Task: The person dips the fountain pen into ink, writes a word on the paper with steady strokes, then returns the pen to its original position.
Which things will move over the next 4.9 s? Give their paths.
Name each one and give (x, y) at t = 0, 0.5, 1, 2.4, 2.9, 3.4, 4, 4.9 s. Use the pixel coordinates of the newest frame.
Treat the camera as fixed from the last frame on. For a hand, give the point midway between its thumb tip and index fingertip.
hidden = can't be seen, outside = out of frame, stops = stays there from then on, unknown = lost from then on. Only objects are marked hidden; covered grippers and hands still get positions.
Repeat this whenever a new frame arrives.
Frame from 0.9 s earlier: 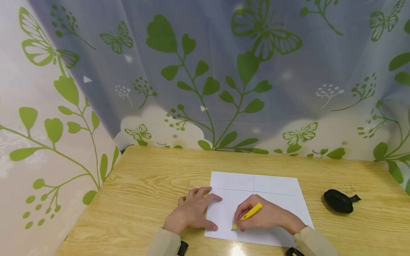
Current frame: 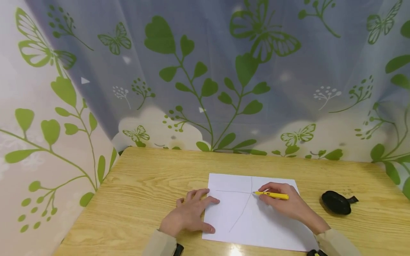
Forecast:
yellow fountain pen: (272, 195) (270, 194) (269, 194) (275, 200) (278, 204) (282, 208) (288, 213) (298, 223)
right hand: (256, 191) (255, 191) (254, 191) (259, 197) (261, 201) (265, 206) (269, 211) (280, 221)

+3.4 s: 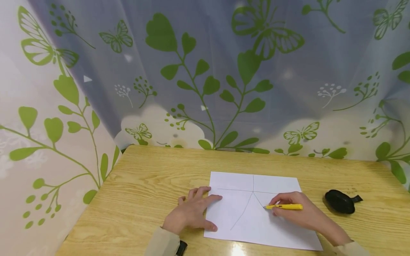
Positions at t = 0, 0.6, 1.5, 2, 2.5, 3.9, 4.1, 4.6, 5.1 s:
yellow fountain pen: (284, 207) (290, 212) (301, 222) (304, 224) (306, 218) (313, 207) (321, 207) (349, 210) (366, 214)
right hand: (267, 204) (272, 210) (282, 220) (285, 224) (286, 213) (304, 198) (313, 199) (339, 199) (357, 202)

